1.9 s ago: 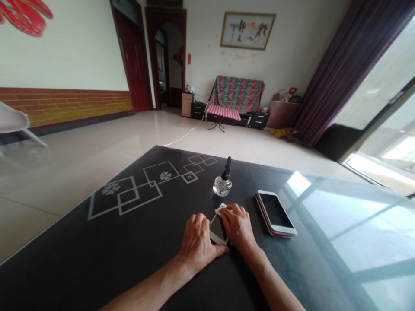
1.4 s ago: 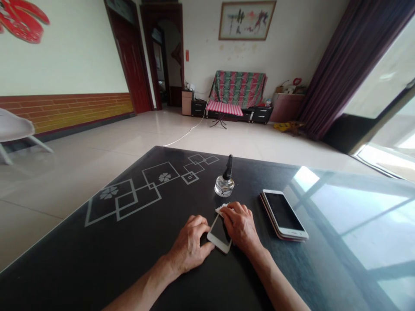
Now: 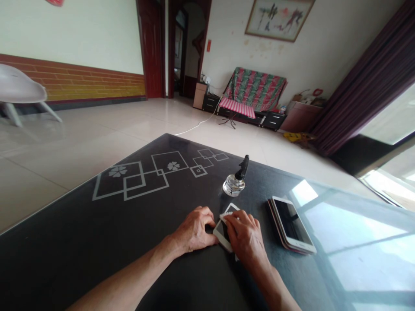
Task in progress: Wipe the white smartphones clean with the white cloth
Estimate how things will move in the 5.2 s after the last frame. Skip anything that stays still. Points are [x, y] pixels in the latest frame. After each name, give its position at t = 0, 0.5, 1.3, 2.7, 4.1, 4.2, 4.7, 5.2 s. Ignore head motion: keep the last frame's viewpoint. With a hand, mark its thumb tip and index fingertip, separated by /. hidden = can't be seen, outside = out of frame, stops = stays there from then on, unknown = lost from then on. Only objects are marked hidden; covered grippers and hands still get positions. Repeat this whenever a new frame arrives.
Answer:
white cloth: [226, 217] [226, 221] [219, 228] [232, 242] [234, 241] [239, 229] [236, 219] [238, 219]
left hand: [218, 240]/[218, 233] [209, 233]/[217, 232] [208, 232]/[217, 232] [216, 245]/[219, 230] [221, 242]/[225, 229] stops
right hand: [229, 221]/[223, 218] [228, 226]/[222, 223] [221, 234]/[216, 231] [240, 253]/[229, 248] [241, 249]/[231, 248] [243, 235]/[235, 232] [239, 222]/[234, 221] [242, 223]/[236, 222]

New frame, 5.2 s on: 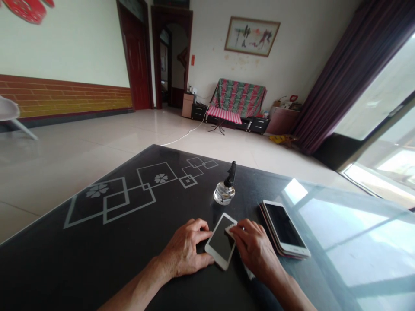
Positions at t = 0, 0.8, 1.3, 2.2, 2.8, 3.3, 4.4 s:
white cloth: [230, 230] [222, 233] [221, 221] [213, 242] [213, 239] [212, 239] [214, 254]
left hand: [216, 259]/[217, 243] [213, 260]/[215, 245] [214, 260]/[213, 241] [204, 257]/[215, 239] [199, 255]/[215, 240] stops
right hand: [234, 233]/[229, 233] [227, 238]/[220, 238] [225, 224]/[219, 225] [217, 250]/[210, 251] [216, 247]/[209, 246] [216, 249]/[208, 249] [222, 259]/[213, 262]

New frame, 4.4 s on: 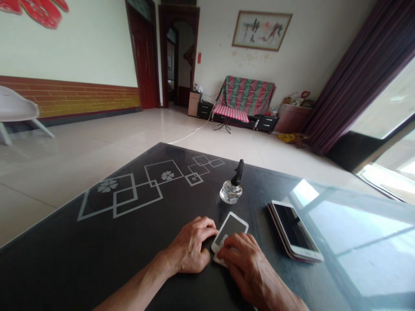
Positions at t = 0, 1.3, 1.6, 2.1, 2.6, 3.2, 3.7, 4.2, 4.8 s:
white cloth: [220, 253] [229, 265] [239, 241] [247, 228] [227, 249] [239, 226] [239, 225] [221, 247] [228, 218]
left hand: [202, 251]/[222, 238] [218, 254]/[223, 236] [221, 254]/[223, 236] [221, 255]/[224, 236] [215, 254]/[225, 240] [218, 254]/[224, 239] [216, 254]/[224, 239] [217, 253]/[222, 240] [216, 257]/[222, 242]
right hand: [229, 258]/[219, 261] [237, 265]/[230, 276] [242, 241]/[236, 246] [247, 225]/[242, 224] [235, 256]/[229, 261] [244, 227]/[239, 230] [245, 227]/[239, 230] [225, 257]/[221, 261] [231, 217]/[228, 221]

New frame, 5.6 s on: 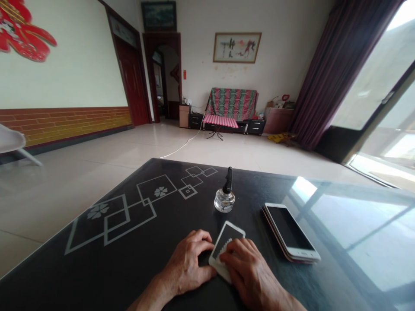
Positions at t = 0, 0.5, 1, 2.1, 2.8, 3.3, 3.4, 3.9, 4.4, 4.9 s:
white cloth: [223, 254] [230, 240] [233, 237] [228, 248] [228, 248] [228, 247] [228, 247] [228, 248] [229, 257] [226, 239]
left hand: [215, 272]/[220, 253] [214, 271]/[219, 253] [216, 281]/[217, 261] [221, 298]/[213, 225] [223, 291]/[218, 220] [221, 292]/[217, 220] [221, 294]/[217, 220] stops
right hand: [230, 264]/[221, 266] [235, 243]/[228, 242] [238, 239]/[232, 237] [234, 251]/[227, 251] [234, 250]/[227, 251] [234, 250]/[226, 250] [234, 250]/[226, 250] [233, 250]/[226, 250] [236, 262]/[228, 263] [232, 242]/[226, 242]

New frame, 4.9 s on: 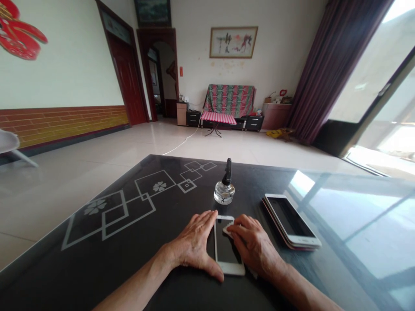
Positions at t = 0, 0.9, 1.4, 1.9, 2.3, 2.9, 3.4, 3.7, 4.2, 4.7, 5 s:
white cloth: [228, 230] [220, 238] [222, 219] [221, 225] [221, 241] [221, 217] [218, 221] [221, 247] [221, 219] [221, 247] [224, 260]
right hand: [234, 232]/[227, 232] [233, 249]/[219, 248] [227, 223]/[221, 221] [232, 233]/[219, 233] [232, 247]/[222, 250] [227, 221]/[221, 221] [226, 226]/[216, 226] [231, 253]/[221, 257] [228, 223]/[219, 223] [229, 250]/[223, 258] [233, 260]/[235, 275]

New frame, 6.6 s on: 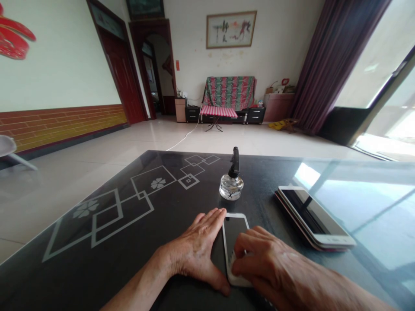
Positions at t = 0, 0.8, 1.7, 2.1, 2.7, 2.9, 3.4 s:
white cloth: [235, 270] [266, 256] [256, 238] [270, 265] [236, 241] [239, 227] [237, 229]
left hand: [230, 301]/[226, 210] [234, 292]/[224, 209] [234, 292]/[224, 208] [235, 297]/[223, 208] [236, 303]/[223, 207] stops
right hand: [247, 273]/[248, 290] [249, 231]/[243, 239] [244, 215]/[237, 216] [249, 234]/[252, 247] [244, 248]/[244, 260] [240, 225]/[235, 230] [244, 234]/[235, 238]

